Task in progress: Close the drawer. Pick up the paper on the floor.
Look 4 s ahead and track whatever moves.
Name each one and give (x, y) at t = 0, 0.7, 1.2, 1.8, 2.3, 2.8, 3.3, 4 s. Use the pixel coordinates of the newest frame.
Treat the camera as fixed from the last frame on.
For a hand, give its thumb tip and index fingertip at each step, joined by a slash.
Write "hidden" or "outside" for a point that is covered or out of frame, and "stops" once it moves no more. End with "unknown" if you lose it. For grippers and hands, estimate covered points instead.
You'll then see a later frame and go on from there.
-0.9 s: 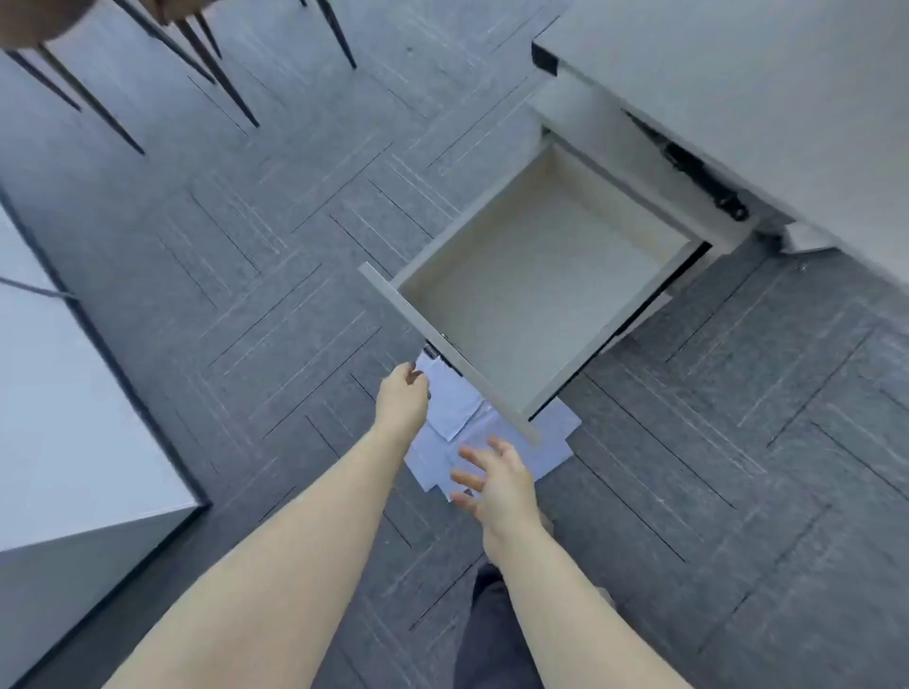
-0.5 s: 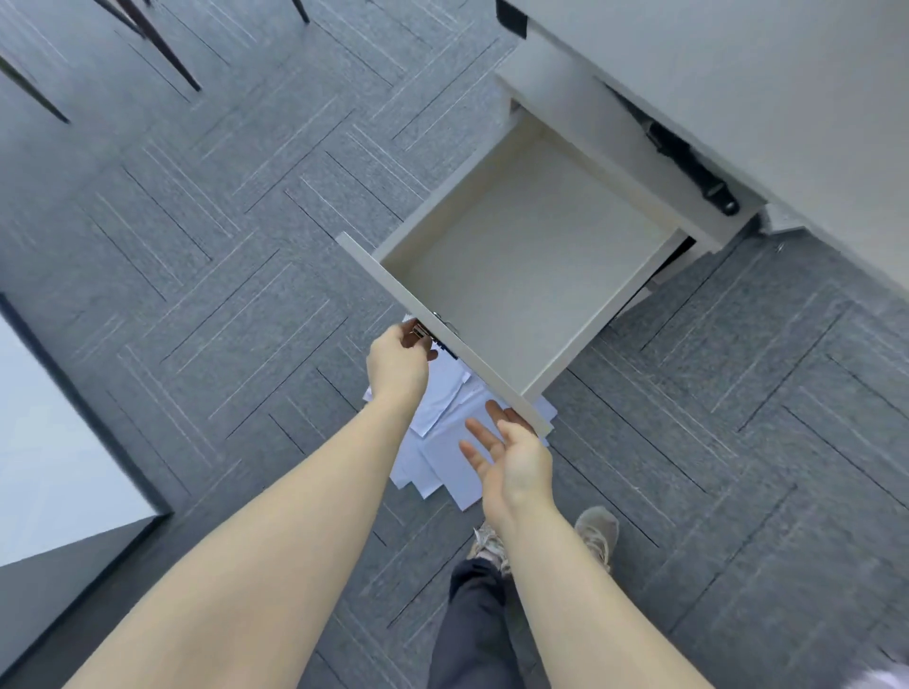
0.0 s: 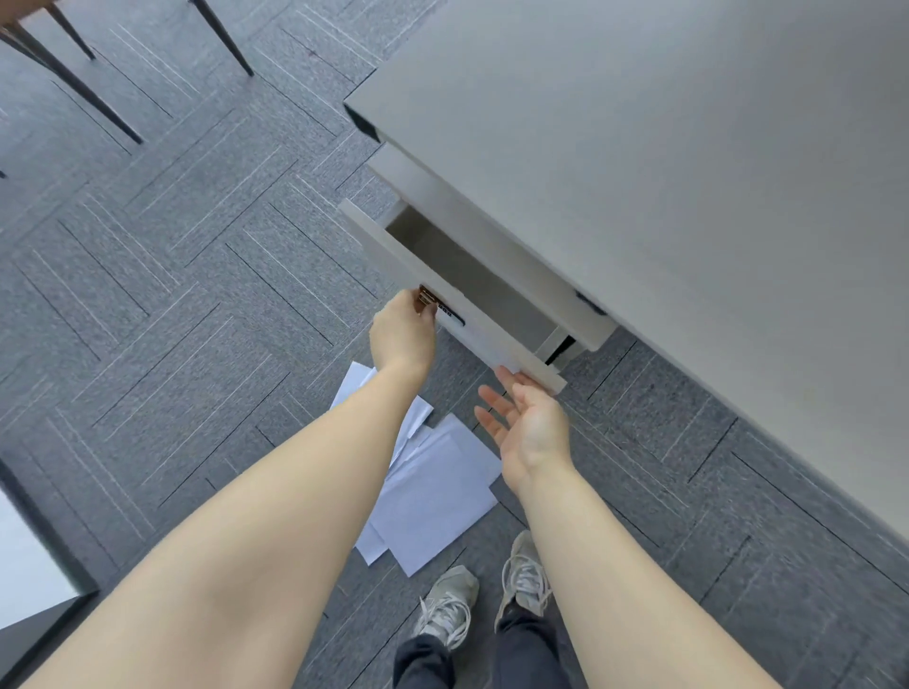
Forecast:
light gray drawer: (457, 296) (478, 283) (493, 297) stops
stack of white paper sheets: (419, 476) (419, 476) (419, 476) (419, 476) (412, 467) (398, 467) (391, 468) (372, 418)
left hand: (428, 303)/(425, 309) (450, 272)/(443, 278) (390, 336)/(397, 347) (291, 467)/(289, 460) (344, 437)/(318, 426) (348, 467)/(346, 462) (354, 453)/(330, 432) (303, 469)/(310, 455)
right hand: (517, 390)/(511, 371) (537, 353)/(540, 330) (490, 376)/(499, 357) (393, 535)/(411, 526) (436, 497)/(461, 514) (426, 501)/(440, 501) (404, 489)/(403, 506) (359, 476)/(365, 465)

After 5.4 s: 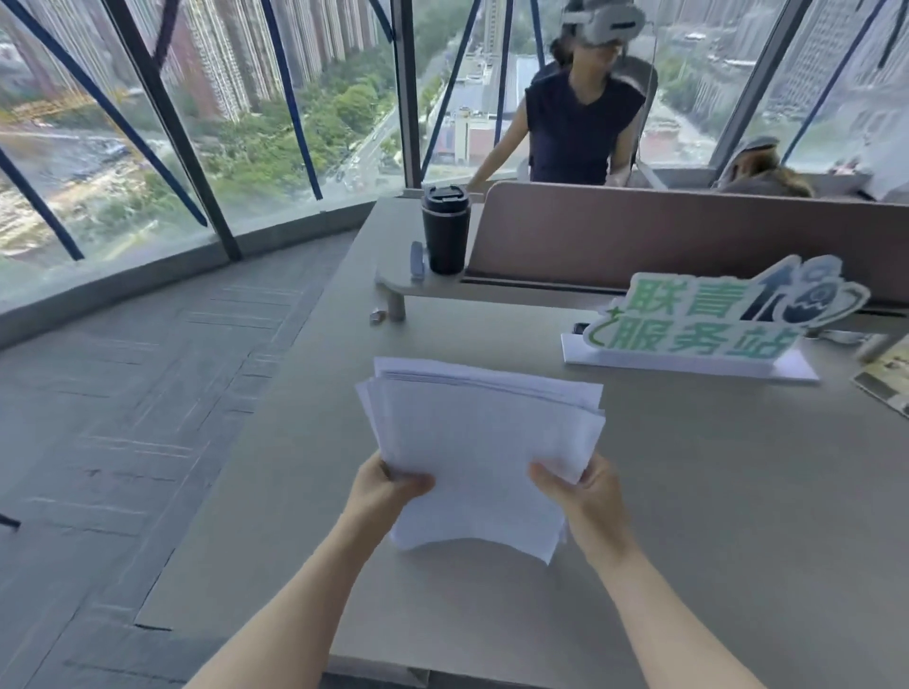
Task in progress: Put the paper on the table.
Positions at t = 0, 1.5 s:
stack of white paper sheets: (480, 455) (331, 424)
left hand: (429, 487)/(427, 463) (269, 415)/(263, 410)
right hand: (531, 469)/(536, 452) (369, 393)/(388, 398)

